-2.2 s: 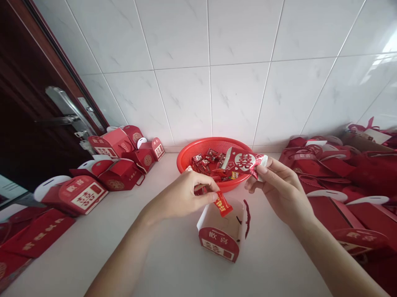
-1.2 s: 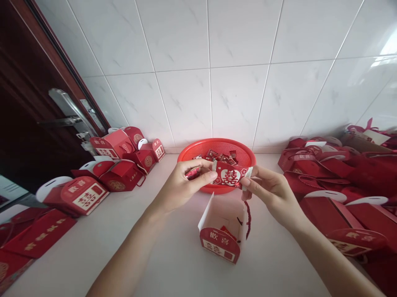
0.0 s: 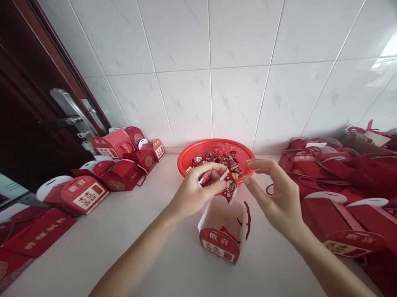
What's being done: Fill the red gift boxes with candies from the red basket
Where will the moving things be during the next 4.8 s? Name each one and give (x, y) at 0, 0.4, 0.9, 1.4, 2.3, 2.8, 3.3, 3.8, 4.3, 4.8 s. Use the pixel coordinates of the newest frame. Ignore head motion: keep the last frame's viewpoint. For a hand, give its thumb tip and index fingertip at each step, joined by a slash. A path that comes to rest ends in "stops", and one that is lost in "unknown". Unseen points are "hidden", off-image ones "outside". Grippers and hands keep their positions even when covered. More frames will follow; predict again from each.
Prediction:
red candy packet with white ends: (228, 188) (246, 209) hidden hidden (220, 172) (225, 176) (235, 166) (228, 175) (237, 188) (247, 183)
dark red nougat candy: hidden hidden hidden hidden hidden hidden (198, 176) (209, 173) (225, 178) (234, 174)
small shiny red candy with round label: (205, 177) (209, 180) (213, 183) (218, 187) (221, 226) stops
left hand: (228, 181)/(229, 173) (230, 204)/(242, 172) (231, 203)/(243, 169) (222, 187)/(229, 164) (214, 168)/(213, 157) (216, 167)/(218, 161) (198, 177)/(206, 155) (220, 167)/(209, 162) (219, 167)/(219, 164) (220, 171)/(224, 166)
right hand: (245, 176)/(245, 171) (231, 195)/(219, 200) (237, 195)/(223, 202) (235, 190)/(236, 188) (234, 196)/(224, 201) (237, 183)/(237, 188) (245, 173)/(248, 180) (233, 183)/(240, 187) (235, 181)/(242, 189) (247, 173)/(254, 182)

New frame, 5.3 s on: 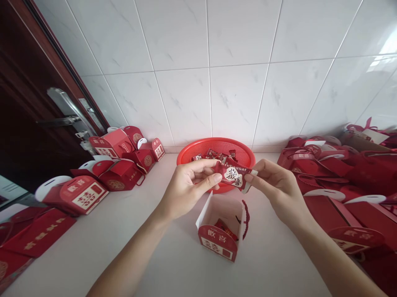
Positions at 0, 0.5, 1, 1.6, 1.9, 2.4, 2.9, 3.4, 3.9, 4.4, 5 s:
red candy packet with white ends: (247, 181) (248, 181) (248, 178) (248, 181) (246, 182) (247, 183) (247, 183) (250, 178) (250, 175) (272, 192) (270, 211)
dark red nougat candy: (232, 175) (231, 173) (232, 173) (231, 174) (232, 175) (233, 178) (233, 177) (235, 171) (227, 169) (228, 170) (233, 177)
left hand: (223, 175)/(224, 164) (225, 174)/(226, 177) (222, 175)/(215, 190) (223, 175)/(215, 193) (221, 175)/(208, 191) (224, 176)/(211, 192) (223, 175)/(208, 191) (225, 174)/(223, 179) (221, 166)/(224, 171) (222, 167)/(226, 173) (225, 175)/(215, 191)
right hand: (245, 173)/(251, 182) (245, 173)/(251, 180) (245, 170)/(248, 184) (245, 171)/(252, 183) (244, 172)/(251, 182) (243, 174)/(251, 183) (245, 173)/(252, 183) (249, 169)/(255, 181) (253, 163)/(259, 177) (257, 162)/(255, 167) (242, 178)/(250, 195)

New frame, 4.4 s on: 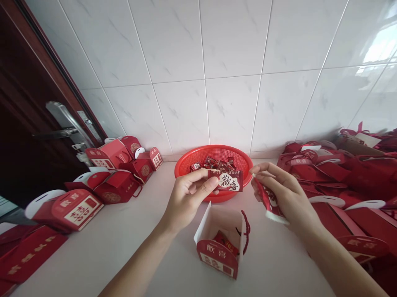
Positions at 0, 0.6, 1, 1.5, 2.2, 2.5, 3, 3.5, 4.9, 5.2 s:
red gift box with cord handle: (220, 243) (220, 243) (220, 243) (220, 243) (220, 243) (220, 243) (220, 243) (224, 244) (222, 245) (225, 250)
red candy packet with white ends: (270, 202) (270, 223) (268, 226) (270, 226) (268, 225) (271, 224) (273, 203) (246, 202) (218, 244) hidden
dark red nougat candy: (226, 181) (231, 188) (231, 188) (233, 189) (231, 186) (232, 188) (222, 221) (232, 245) (232, 245) hidden
left hand: (219, 178)/(223, 183) (223, 186)/(213, 203) (222, 185)/(203, 201) (223, 186)/(206, 202) (221, 184)/(208, 201) (223, 185)/(211, 202) (222, 217)/(206, 227) (224, 228)/(224, 224) (215, 265)/(220, 223) unknown
right hand: (254, 171)/(253, 176) (239, 188)/(249, 206) (239, 191)/(249, 208) (239, 194)/(251, 203) (239, 192)/(247, 197) (241, 193)/(251, 198) (257, 175)/(257, 190) (246, 183)/(250, 190) (236, 226)/(231, 230) (229, 228)/(215, 218)

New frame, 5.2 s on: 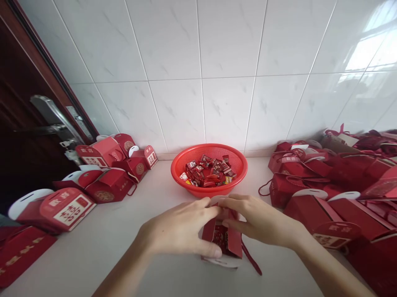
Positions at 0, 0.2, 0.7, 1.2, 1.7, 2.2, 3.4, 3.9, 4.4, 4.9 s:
red gift box with cord handle: (222, 239) (222, 239) (222, 238) (223, 239) (223, 240) (222, 239) (227, 234) (229, 235) (230, 235) (239, 239)
right hand: (225, 220)/(212, 212) (221, 224)/(216, 210) (230, 228)/(223, 226) (231, 228)/(227, 232) (232, 228)/(227, 233) (242, 216)/(237, 206) (236, 211)/(237, 203) (239, 212)/(242, 222) (214, 260)/(226, 209) (236, 244)/(237, 207)

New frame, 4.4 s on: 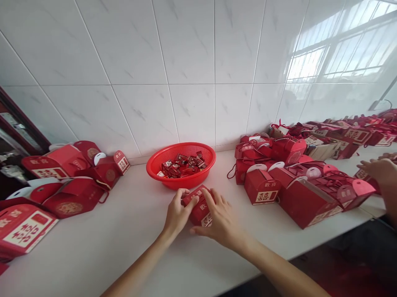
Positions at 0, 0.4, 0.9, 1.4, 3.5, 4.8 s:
red gift box with cord handle: (201, 207) (208, 208) (263, 159) (330, 137) hidden hidden
left hand: (197, 196)/(190, 195) (189, 192)/(196, 195) (201, 202)/(202, 205) (203, 203)/(204, 205) (204, 204)/(202, 219) unknown
right hand: (190, 230)/(198, 191) (207, 214)/(207, 188) (264, 156)/(266, 134) (325, 130)/(341, 122) (230, 228)/(233, 231) outside

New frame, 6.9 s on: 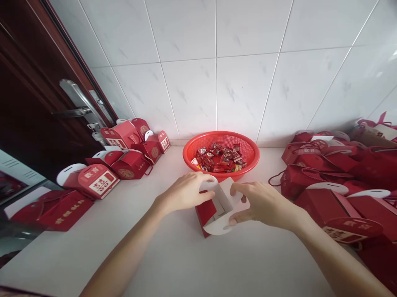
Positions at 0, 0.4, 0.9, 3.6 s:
left hand: (213, 193)/(217, 183) (185, 225)/(209, 181) (193, 217)/(203, 186) (218, 156)/(216, 159)
right hand: (226, 223)/(233, 201) (229, 226)/(230, 197) (229, 215)/(230, 188) (254, 168)/(250, 169)

